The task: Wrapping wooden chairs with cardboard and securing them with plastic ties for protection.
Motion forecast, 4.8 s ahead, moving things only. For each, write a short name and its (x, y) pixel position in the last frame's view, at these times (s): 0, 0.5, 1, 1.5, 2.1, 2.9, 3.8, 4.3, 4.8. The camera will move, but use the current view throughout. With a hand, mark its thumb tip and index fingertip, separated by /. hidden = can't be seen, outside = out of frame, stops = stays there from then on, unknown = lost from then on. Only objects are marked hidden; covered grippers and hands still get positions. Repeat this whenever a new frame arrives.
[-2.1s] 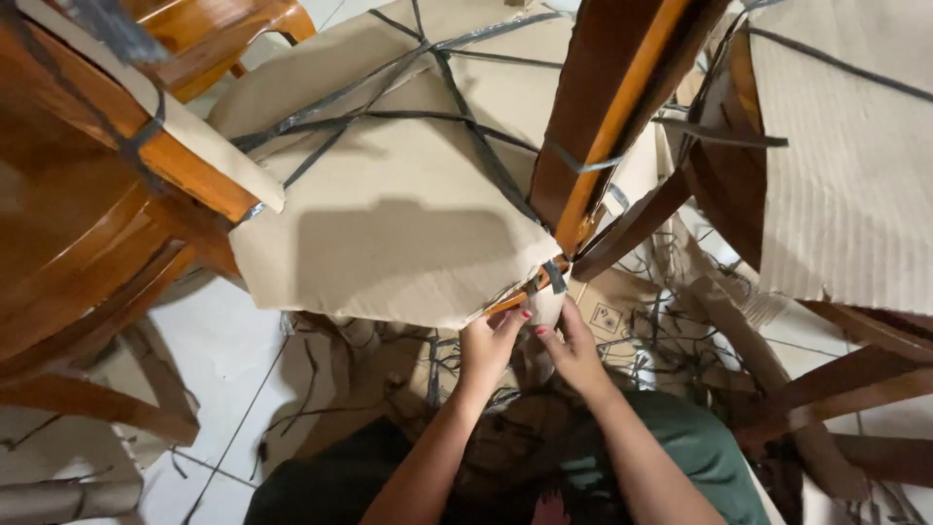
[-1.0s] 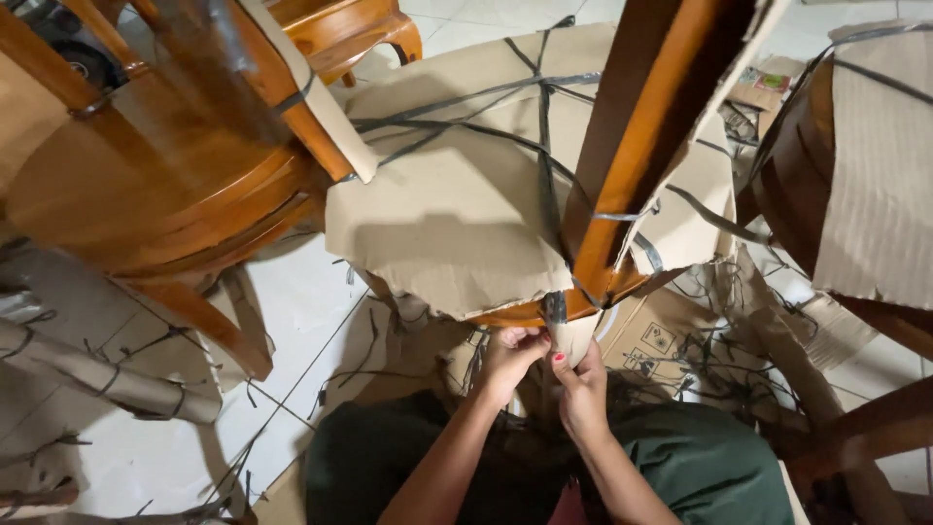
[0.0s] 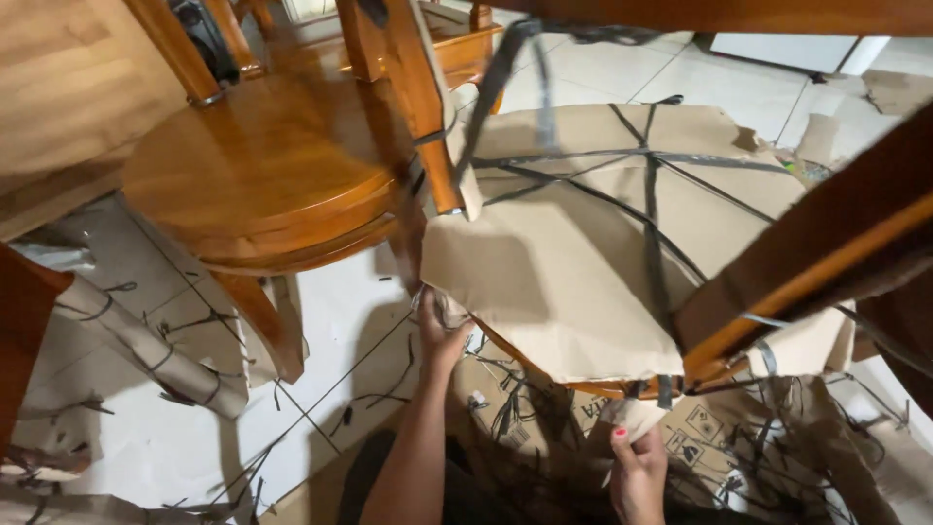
cardboard chair-leg sleeve: (624, 429) (610, 422) (607, 406) (585, 390) (595, 399) (607, 405) stops
black plastic tie: hidden hidden hidden hidden hidden (503, 406) (572, 440) (615, 489) (670, 377)
left hand: (472, 320)/(435, 280) (482, 291)/(460, 273) (495, 261)/(483, 249) (494, 262)/(480, 247) (526, 440)/(502, 407) (498, 448)/(499, 437) (533, 428)/(531, 444) (534, 449)/(533, 464) (552, 382)/(545, 355)
right hand: (616, 427)/(627, 407) (615, 428)/(623, 402) (609, 416)/(636, 389) (603, 404)/(620, 384) (598, 403)/(631, 379) (552, 479)/(562, 480) (607, 446)/(605, 448) (705, 521)/outside (686, 393)/(687, 388)

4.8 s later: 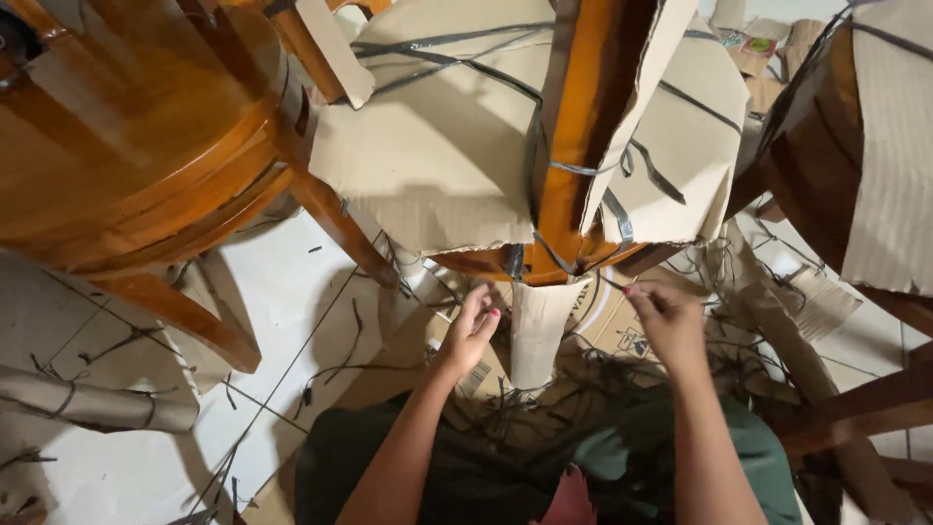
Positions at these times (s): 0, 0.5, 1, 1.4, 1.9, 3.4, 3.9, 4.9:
black plastic tie: (606, 281) (579, 311) (553, 321) (544, 317) (549, 316) (546, 303) (541, 306) (520, 329)
left hand: (496, 314)/(486, 289) (484, 302)/(484, 295) (509, 323)/(516, 335) (552, 346)/(554, 347) (534, 325)/(537, 312) (549, 306)/(544, 280) (550, 321)/(538, 311) (516, 329)/(516, 326)
right hand: (623, 294)/(623, 289) (599, 292)/(596, 281) (588, 311)/(581, 298) (574, 321)/(564, 314) (565, 330)/(558, 320) (573, 324)/(554, 321) (561, 310)/(555, 315) (542, 327)/(547, 330)

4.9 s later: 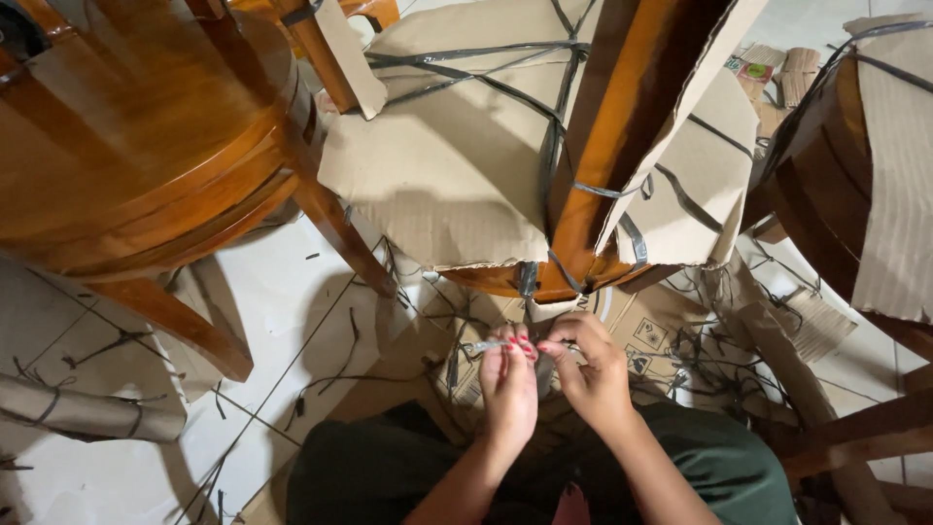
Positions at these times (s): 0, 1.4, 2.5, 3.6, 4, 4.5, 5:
black plastic tie: (520, 343) (533, 323) (513, 313) (525, 314) (524, 321) (525, 324) (551, 317)
left hand: (516, 343)/(516, 340) (533, 311)/(534, 310) (523, 312)/(521, 311) (530, 325)/(489, 286) (534, 325)/(512, 297) (521, 319)/(499, 327) (506, 330)/(494, 313)
right hand: (544, 343)/(549, 345) (547, 359)/(545, 358) (542, 319)/(538, 319) (545, 324)/(539, 322) (536, 326)/(531, 324) (555, 328)/(553, 333) (579, 336)/(587, 327)

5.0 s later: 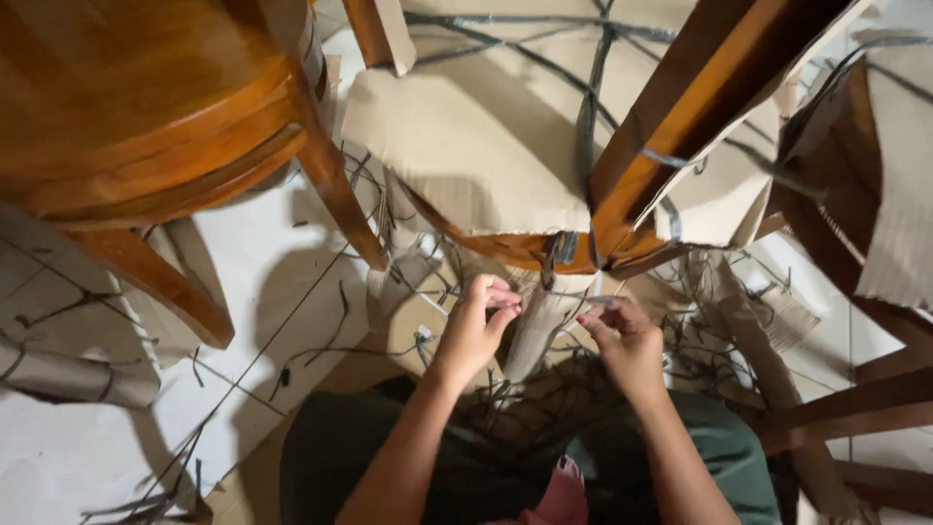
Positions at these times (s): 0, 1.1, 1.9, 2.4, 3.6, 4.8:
black plastic tie: hidden (485, 375) (481, 372) (499, 341) (539, 351) (565, 318)
left hand: (514, 308)/(503, 291) (464, 363)/(463, 347) (474, 376)/(475, 367) (465, 326)/(477, 332) (521, 341)/(527, 336) (510, 302)/(509, 293)
right hand: (583, 317)/(591, 309) (506, 395)/(505, 393) (486, 380)/(486, 375) (543, 372)/(540, 376) (550, 385)/(547, 374) (572, 301)/(564, 302)

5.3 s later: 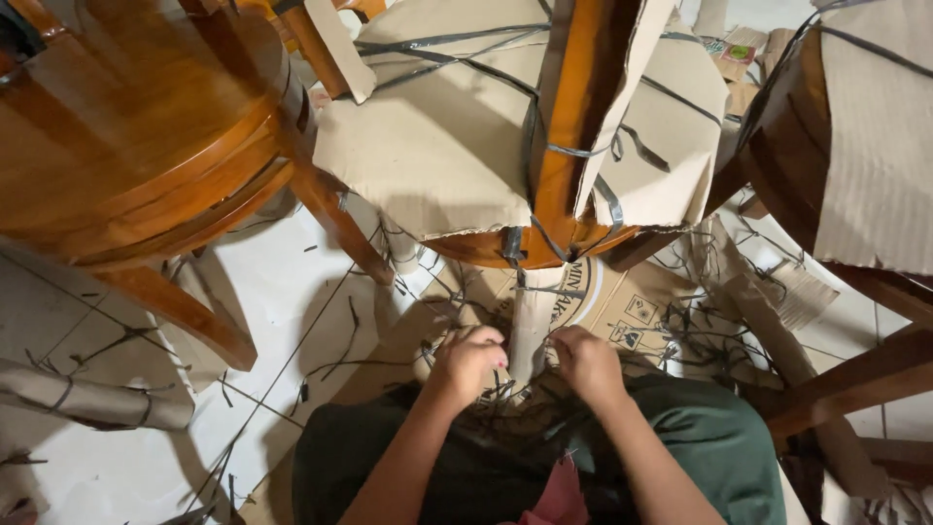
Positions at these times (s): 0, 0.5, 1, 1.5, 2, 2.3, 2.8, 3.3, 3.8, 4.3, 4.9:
black plastic tie: (536, 350) (530, 361) (532, 374) (521, 344) (518, 348) (519, 354) (519, 350) (516, 343) (533, 328) (530, 334) (526, 335)
left hand: (495, 361)/(494, 367) (518, 363)/(543, 350) (514, 350)/(538, 342) (520, 342)/(523, 336) (521, 344)/(524, 348) (526, 348)/(527, 355) (522, 350)/(524, 357) (499, 332)/(498, 333) (500, 319)/(486, 305) (515, 342)/(515, 329) (521, 334)/(518, 331)
right hand: (552, 341)/(549, 340) (530, 376)/(523, 369) (539, 351)/(532, 337) (543, 348)/(538, 355) (533, 358)/(531, 354) (540, 346)/(550, 338) (538, 346)/(544, 332) (527, 368)/(524, 367) (565, 336)/(565, 340) (552, 343)/(551, 337) (528, 352)/(528, 357)

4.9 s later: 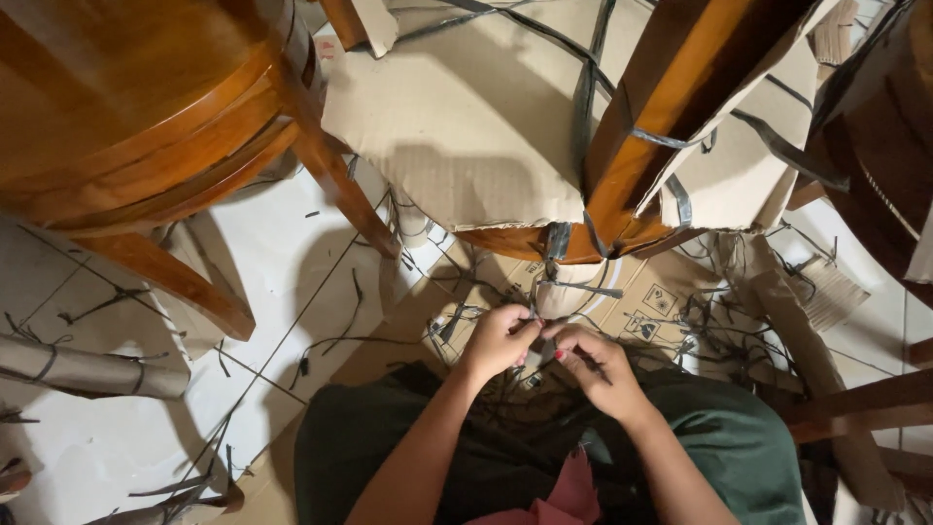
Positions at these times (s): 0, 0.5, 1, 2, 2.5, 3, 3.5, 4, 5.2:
black plastic tie: (547, 328) (548, 325) (551, 327) (547, 351) (550, 334) (551, 329) (545, 333) (546, 332) (551, 327)
left hand: (540, 325)/(535, 321) (525, 333)/(521, 324) (538, 332)/(536, 323) (550, 333)/(546, 323) (546, 334)/(546, 319) (547, 334)/(544, 324) (542, 337)/(540, 330) (544, 339)/(538, 330) (523, 305)/(524, 300)
right hand: (551, 350)/(550, 355) (555, 328)/(566, 342) (556, 326)/(569, 340) (569, 367)/(561, 365) (548, 337)/(554, 326) (551, 339)/(552, 331) (547, 338)/(546, 338) (547, 334)/(542, 331) (571, 339)/(566, 342)

